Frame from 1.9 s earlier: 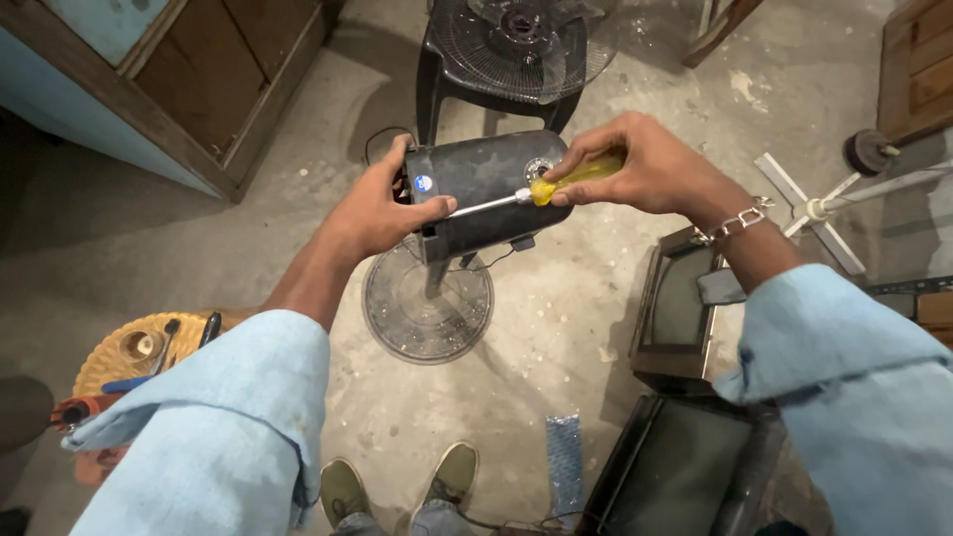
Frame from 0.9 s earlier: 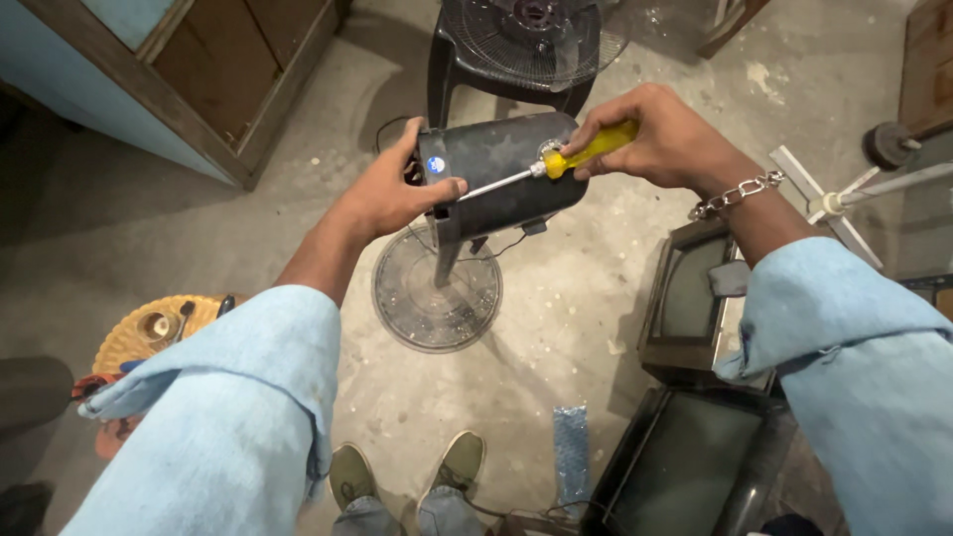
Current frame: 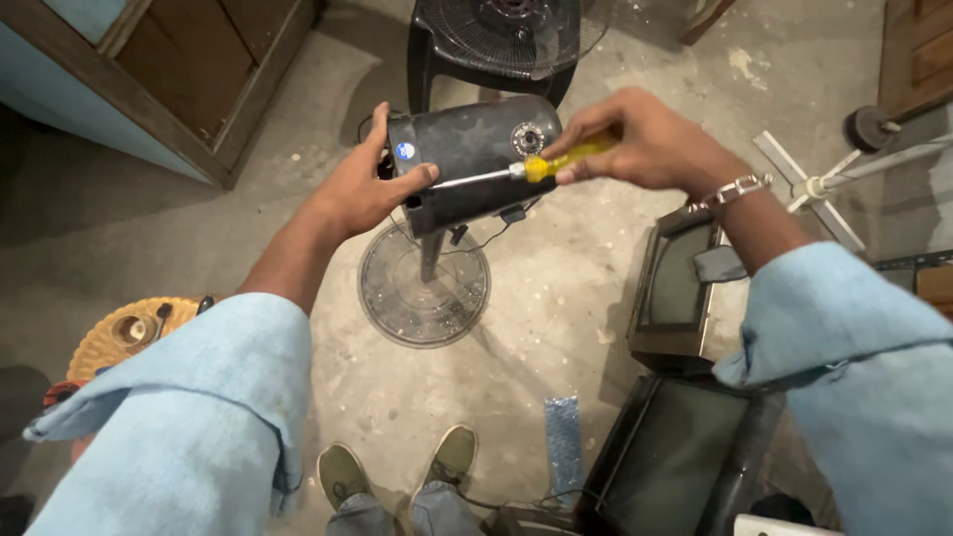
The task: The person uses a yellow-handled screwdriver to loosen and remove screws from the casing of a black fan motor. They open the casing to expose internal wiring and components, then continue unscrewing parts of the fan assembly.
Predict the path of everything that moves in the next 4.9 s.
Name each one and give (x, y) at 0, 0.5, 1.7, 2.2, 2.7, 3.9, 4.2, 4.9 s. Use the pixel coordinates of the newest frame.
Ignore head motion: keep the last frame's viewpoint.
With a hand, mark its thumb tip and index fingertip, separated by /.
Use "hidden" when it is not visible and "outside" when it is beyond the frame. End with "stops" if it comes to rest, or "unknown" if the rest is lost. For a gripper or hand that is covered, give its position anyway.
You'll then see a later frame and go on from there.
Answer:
yellow-handled screwdriver: (533, 170) (534, 172) (555, 215) (544, 197) (546, 218) (519, 225) (520, 236) (521, 239)
left hand: (435, 174)/(376, 102) (430, 205)/(369, 105) (413, 202)/(371, 103) (414, 241)/(369, 92) (412, 241)/(367, 94) (419, 228)/(416, 118) (424, 217)/(415, 113) (434, 216)/(412, 109)
right hand: (556, 178)/(544, 153) (565, 191)/(557, 167) (586, 231)/(579, 209) (569, 210)/(562, 186) (569, 230)/(563, 212) (539, 236)/(541, 231) (538, 243)/(534, 248) (543, 235)/(538, 250)

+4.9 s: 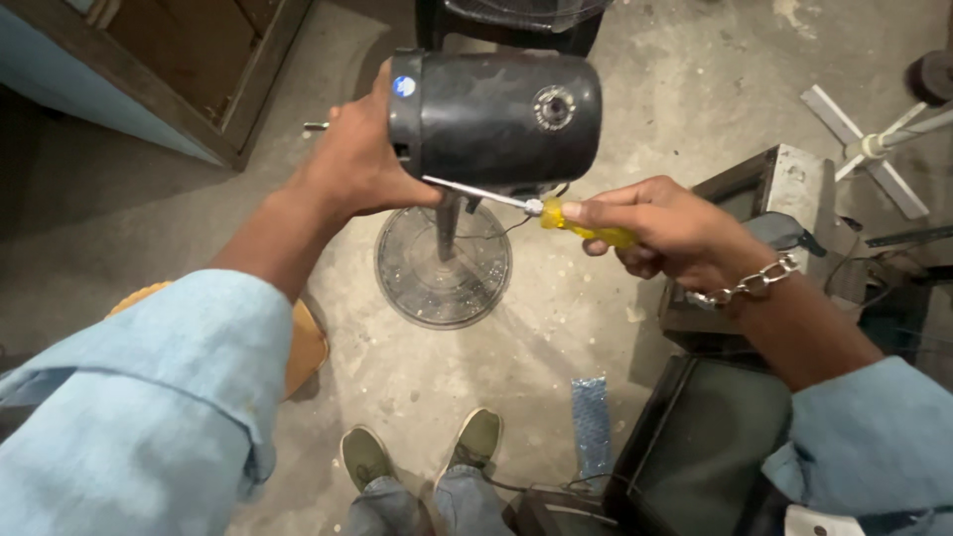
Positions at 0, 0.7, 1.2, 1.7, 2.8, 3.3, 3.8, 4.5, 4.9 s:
yellow-handled screwdriver: (548, 213) (534, 221) (540, 231) (594, 175) (566, 154) (543, 193) (535, 221) (582, 63) outside
pedestal fan motor with shaft: (405, 112) (408, 110) (414, 117) (417, 121) (413, 119) (419, 117) (424, 122) (413, 120) (418, 126)
left hand: (446, 190)/(416, 61) (452, 192)/(409, 58) (459, 200)/(382, 59) (458, 204)/(387, 64) (449, 199)/(384, 64) (461, 197)/(398, 67) (468, 199)/(385, 79) (458, 133)/(409, 83) (435, 122)/(416, 87)
right hand: (575, 208)/(568, 225) (541, 241)/(560, 210) (550, 250)/(572, 224) (617, 191)/(623, 165) (591, 171)/(607, 131) (535, 212)/(584, 175) (539, 242)/(579, 222) (620, 74)/(621, 43) outside

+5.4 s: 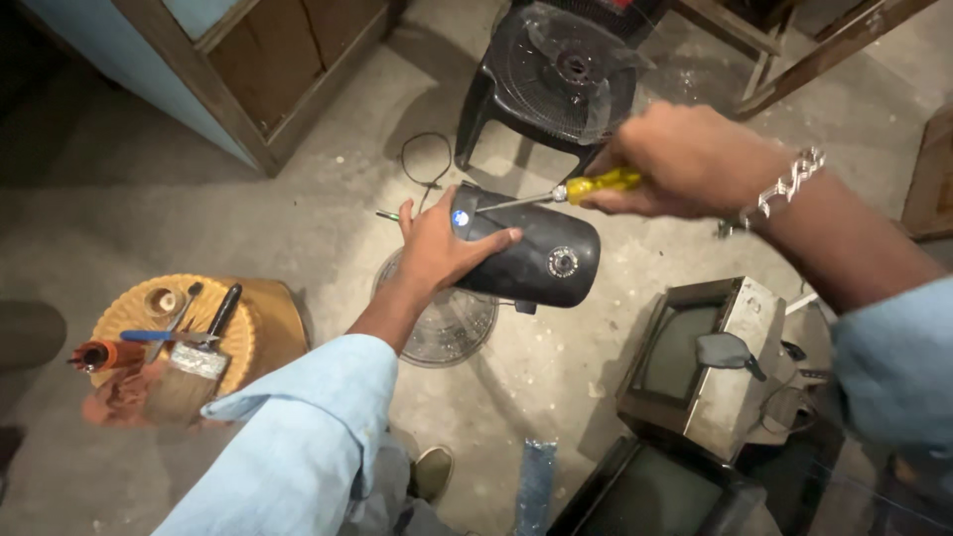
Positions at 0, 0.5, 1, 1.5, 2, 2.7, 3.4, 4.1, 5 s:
yellow-handled screwdriver: (572, 191) (579, 213) (568, 239) (573, 245) (570, 243) (580, 205) (595, 210) (588, 225) (588, 182)
black plastic motor casing: (536, 253) (531, 259) (519, 261) (527, 258) (528, 264) (534, 263) (521, 270) (503, 279) (503, 276)
left hand: (518, 241)/(480, 199) (520, 238)/(465, 182) (523, 234)/(489, 199) (517, 236)/(486, 197) (519, 243)/(489, 204) (525, 247)/(487, 200) (451, 174)/(460, 192) (450, 161)/(442, 195) (460, 159)/(445, 190)
right hand: (591, 205)/(597, 177) (587, 232)/(596, 209) (596, 252)/(607, 237) (578, 260)/(580, 245) (582, 265)/(594, 248) (599, 221)/(621, 216) (611, 227)/(609, 213) (602, 240)/(598, 222) (600, 188)/(601, 184)

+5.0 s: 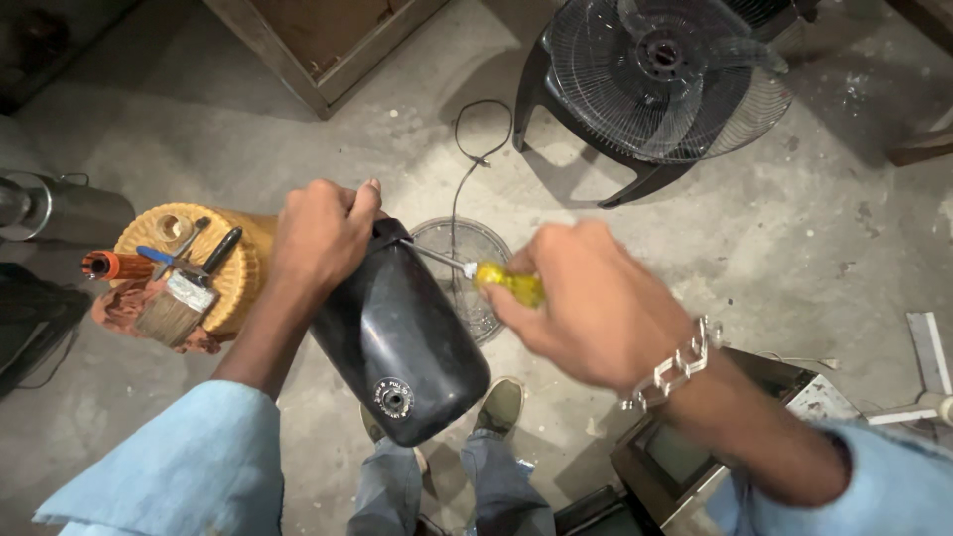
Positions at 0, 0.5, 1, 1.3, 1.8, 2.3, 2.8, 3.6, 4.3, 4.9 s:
yellow-handled screwdriver: (485, 274) (455, 344) (437, 302) (434, 272) (462, 356) (452, 381) (424, 353) (409, 339) (415, 394) (479, 416)
black plastic motor casing: (399, 339) (389, 341) (391, 345) (401, 348) (390, 359) (386, 366) (373, 362) (365, 374) (365, 379) (375, 383)
pedestal fan motor with shaft: (380, 237) (383, 235) (385, 235) (387, 237) (390, 247) (394, 249) (369, 257) (369, 260) (372, 265) (365, 270)
left hand: (374, 184)/(362, 215) (373, 180)/(366, 209) (376, 185)/(368, 212) (375, 184)/(368, 213) (375, 182)/(375, 219) (381, 173)/(384, 218) (352, 195)/(369, 223) (351, 182)/(365, 223) (333, 186)/(348, 227) (283, 189)/(333, 232)
right hand: (489, 292)/(516, 276) (452, 386)/(473, 356) (435, 333)/(473, 342) (450, 295)/(494, 281) (461, 395)/(484, 350) (458, 418)/(482, 379) (428, 396)/(453, 354) (424, 388)/(451, 353) (408, 436)/(440, 387) (478, 454)/(503, 402)

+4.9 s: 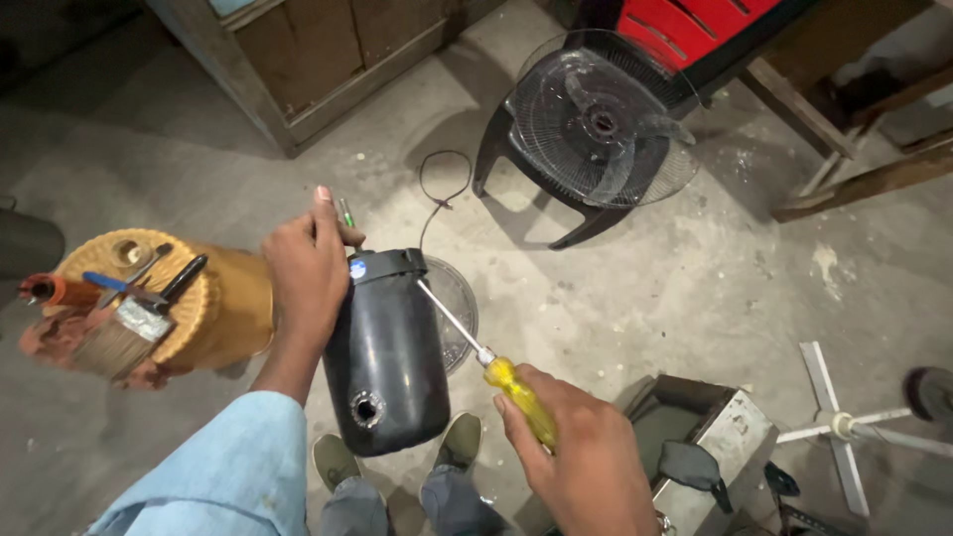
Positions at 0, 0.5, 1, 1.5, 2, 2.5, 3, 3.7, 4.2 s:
yellow-handled screwdriver: (496, 368) (405, 380) (369, 368) (347, 364) (296, 343) (407, 324) (444, 321) (453, 372) (455, 418)
black plastic motor casing: (387, 365) (380, 360) (366, 353) (349, 368) (330, 374) (370, 368) (360, 367) (356, 421) (360, 451)
pedestal fan motor with shaft: (383, 265) (366, 266) (367, 258) (370, 270) (348, 271) (369, 269) (362, 269) (371, 311) (371, 311)
left hand: (324, 191)/(353, 234) (319, 292)/(316, 257) (320, 302)/(327, 254) (320, 304)/(329, 256) (294, 297)/(309, 256) (330, 311)/(306, 293) (362, 351)/(312, 311) (368, 424)/(303, 344) (365, 483)/(296, 378)
right hand: (497, 397)/(514, 357) (419, 430)/(411, 377) (402, 457)/(374, 360) (362, 420)/(360, 344) (294, 375)/(303, 334) (393, 363)/(421, 321) (418, 339)/(426, 332) (429, 383)/(434, 380) (440, 427)/(434, 418)

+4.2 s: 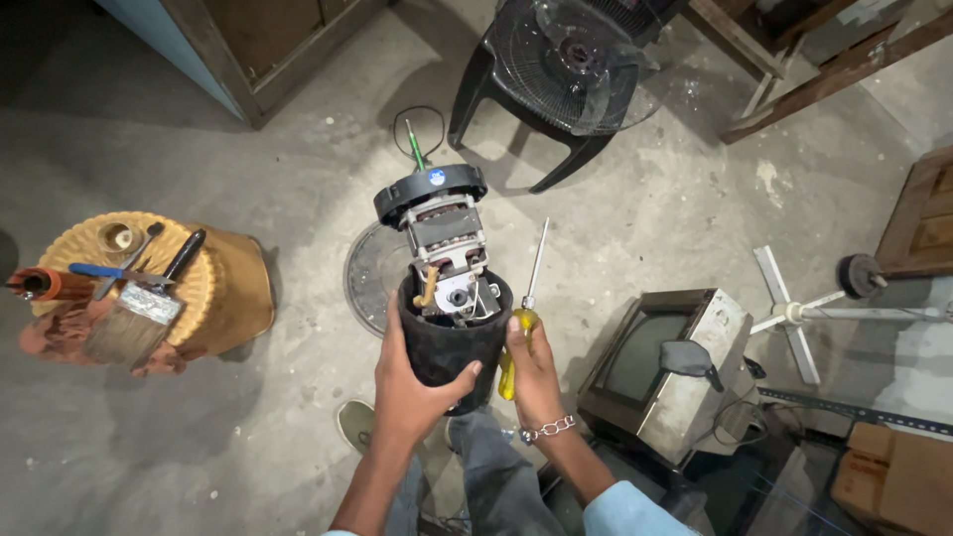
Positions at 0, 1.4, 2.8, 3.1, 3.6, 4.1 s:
yellow-handled screwdriver: (526, 314) (544, 287) (534, 290) (532, 303) (533, 335) (536, 347)
left hand: (475, 367)/(391, 290) (425, 308)/(421, 277) (413, 297)/(429, 304) (413, 311)/(428, 302) (416, 365)/(413, 323) (422, 371)/(409, 320)
right hand: (517, 322)/(503, 320) (522, 317)/(531, 302) (496, 321)/(521, 314) (496, 337)/(520, 324) (500, 365)/(523, 344) (509, 376)/(525, 355)

